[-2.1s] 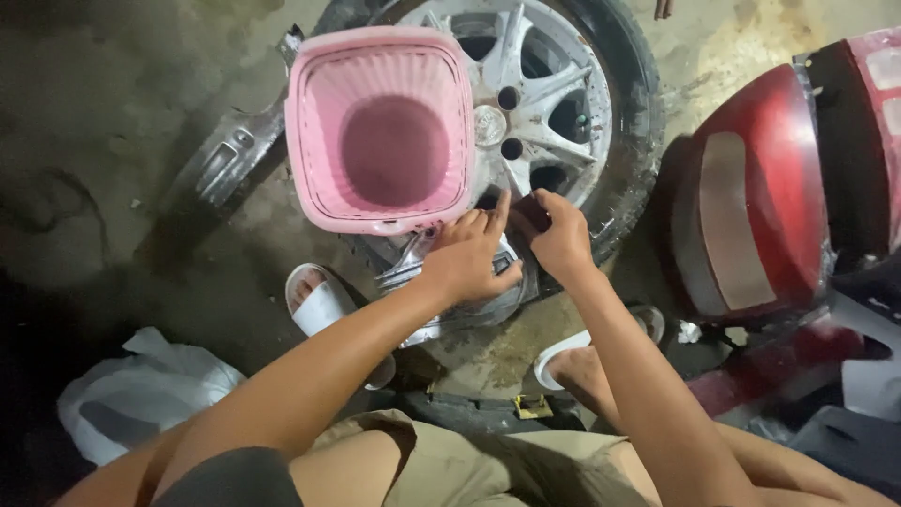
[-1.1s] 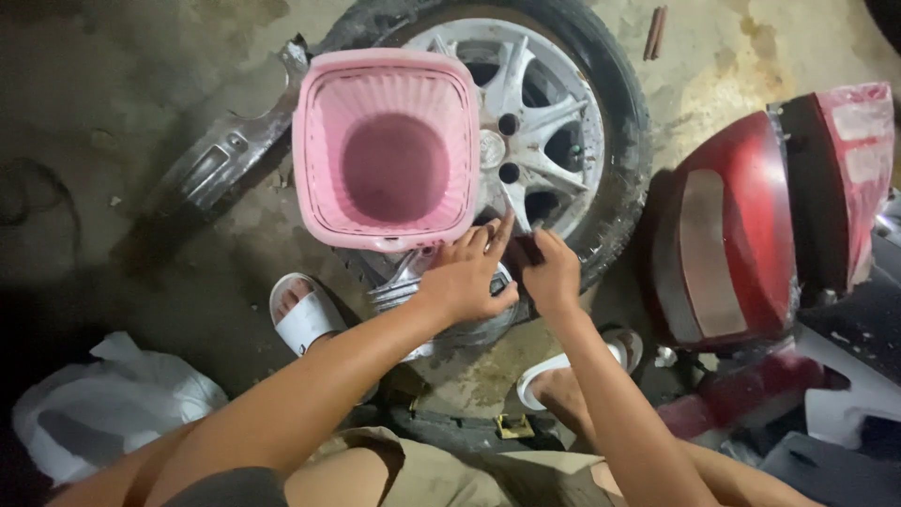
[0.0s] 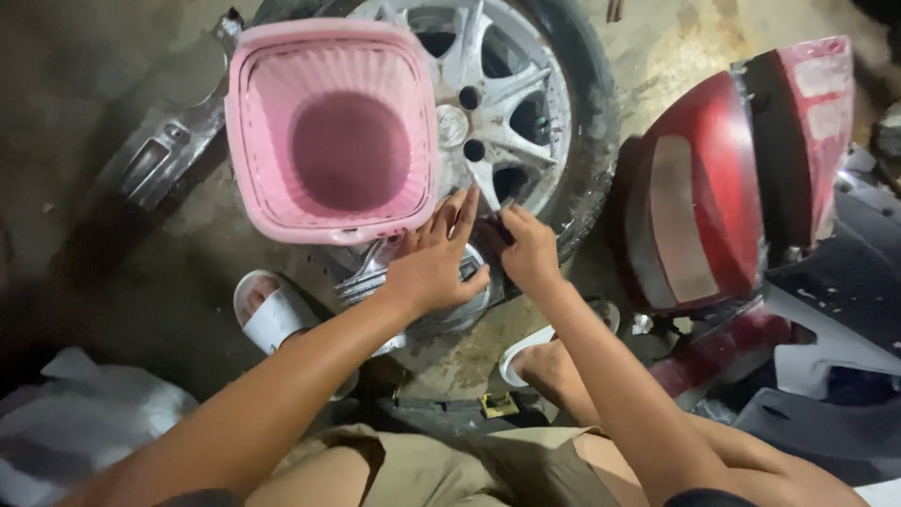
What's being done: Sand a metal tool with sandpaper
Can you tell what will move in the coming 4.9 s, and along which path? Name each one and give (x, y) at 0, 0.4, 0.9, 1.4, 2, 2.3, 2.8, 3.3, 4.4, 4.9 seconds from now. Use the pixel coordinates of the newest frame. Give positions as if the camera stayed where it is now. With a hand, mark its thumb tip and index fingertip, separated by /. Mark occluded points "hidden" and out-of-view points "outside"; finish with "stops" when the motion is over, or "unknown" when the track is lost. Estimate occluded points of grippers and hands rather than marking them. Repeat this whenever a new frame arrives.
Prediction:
silver finned metal cover: (417, 284) (417, 284) (425, 286) (422, 293) (422, 286) (422, 288) (439, 286) (435, 275) (433, 279) (429, 291)
folded dark maroon sandpaper: (494, 231) (496, 233) (499, 265) (486, 217) (491, 235) (494, 247) (511, 254) (540, 282) (525, 281) (514, 261)
left hand: (483, 275)/(475, 191) (485, 278)/(476, 190) (486, 277)/(474, 187) (485, 278)/(474, 189) (486, 280)/(473, 187) (487, 278)/(475, 191) (488, 327)/(502, 228) (480, 311)/(457, 229) (476, 321)/(465, 237) (467, 340)/(475, 251)
right hand: (503, 230)/(497, 222) (485, 232)/(500, 228) (498, 258)/(509, 273) (484, 217)/(492, 197) (493, 239)/(500, 217) (496, 256)/(505, 252) (505, 258)/(512, 246) (538, 261)/(535, 257) (512, 278)/(522, 264) (513, 254)/(516, 249)

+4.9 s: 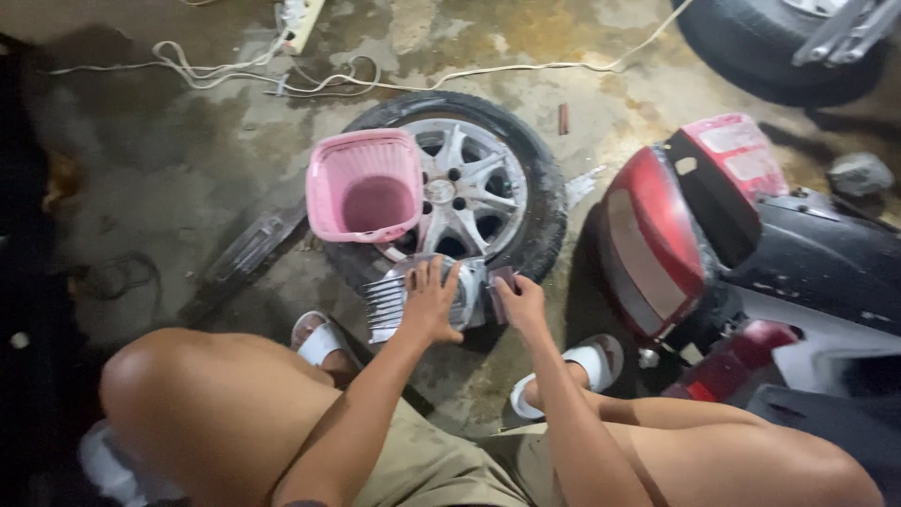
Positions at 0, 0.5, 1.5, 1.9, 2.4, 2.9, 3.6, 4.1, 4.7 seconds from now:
left hand: (459, 342)/(457, 264) (460, 340)/(459, 262) (460, 340)/(459, 261) (459, 342)/(459, 263) (458, 344)/(473, 263) (440, 337)/(469, 263) (441, 330)/(469, 265) (435, 329)/(470, 264) (428, 339)/(467, 276)

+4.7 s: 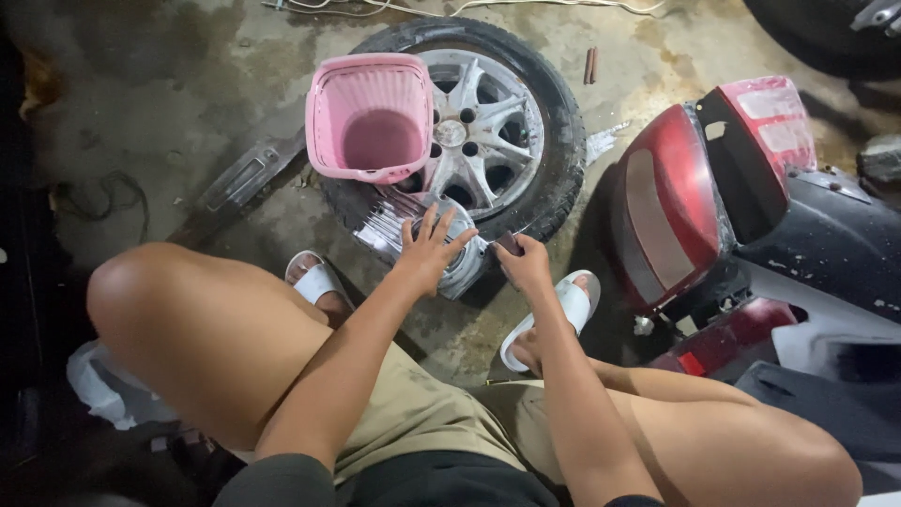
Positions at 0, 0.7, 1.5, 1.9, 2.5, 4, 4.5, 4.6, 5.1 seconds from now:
left hand: (426, 290)/(473, 229) (438, 293)/(471, 235) (444, 297)/(473, 234) (456, 287)/(475, 231) (455, 287)/(470, 223) (459, 285)/(468, 218) (470, 276)/(469, 220) (469, 271)/(469, 220) (465, 269)/(469, 221)

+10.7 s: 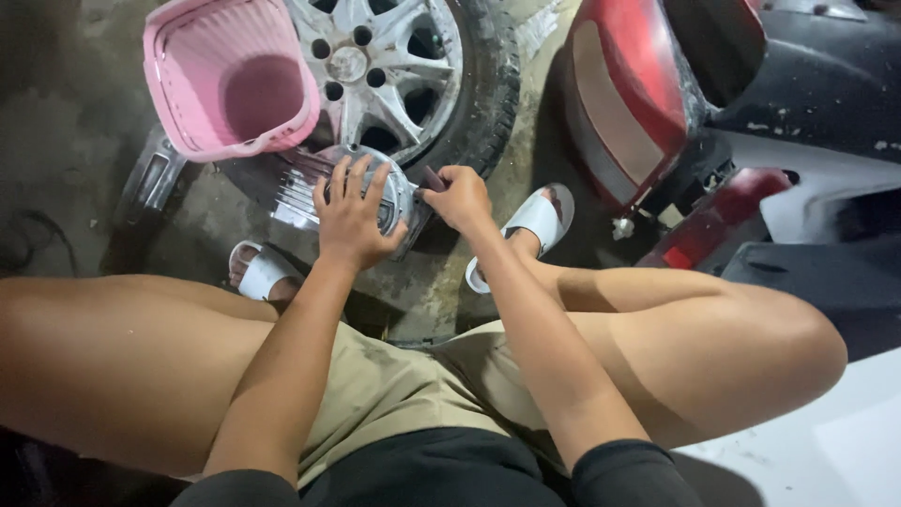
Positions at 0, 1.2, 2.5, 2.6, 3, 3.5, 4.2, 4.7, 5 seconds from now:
silver finned metal cover: (345, 196) (339, 194) (355, 213) (356, 214) (354, 215) (354, 217) (357, 213) stops
folded dark maroon sandpaper: (429, 179) (436, 174) (460, 214) (452, 213) (453, 204) (453, 206) (458, 239) (446, 210) (446, 215)
left hand: (398, 225)/(386, 165) (400, 223)/(388, 163) (401, 261)/(385, 167) (402, 260)/(387, 165) (395, 267)/(392, 167) (397, 268)/(391, 168) (402, 259)/(392, 156) (410, 242)/(386, 147) (408, 254)/(388, 150)
right hand: (427, 196)/(434, 191) (423, 187)/(440, 187) (444, 205)/(454, 216) (439, 207)/(448, 217) (436, 198)/(442, 208) (436, 197)/(442, 200) (455, 218)/(472, 228) (439, 206)/(444, 224) (435, 213)/(443, 223)

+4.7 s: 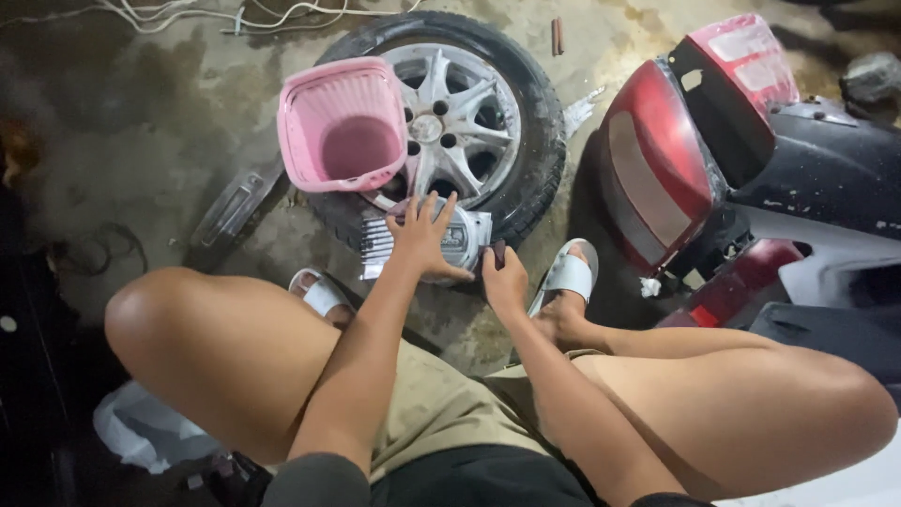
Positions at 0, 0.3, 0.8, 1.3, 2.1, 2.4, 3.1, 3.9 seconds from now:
folded dark maroon sandpaper: (497, 253) (497, 258) (500, 247) (502, 252) (499, 254) (494, 236) (492, 227) (494, 247)
right hand: (491, 250)/(494, 266) (486, 255)/(492, 266) (484, 247)/(489, 263) (486, 251)/(496, 267) (488, 255)/(492, 262) (489, 240)/(491, 238) (489, 230)/(488, 230) (494, 250)/(492, 250)

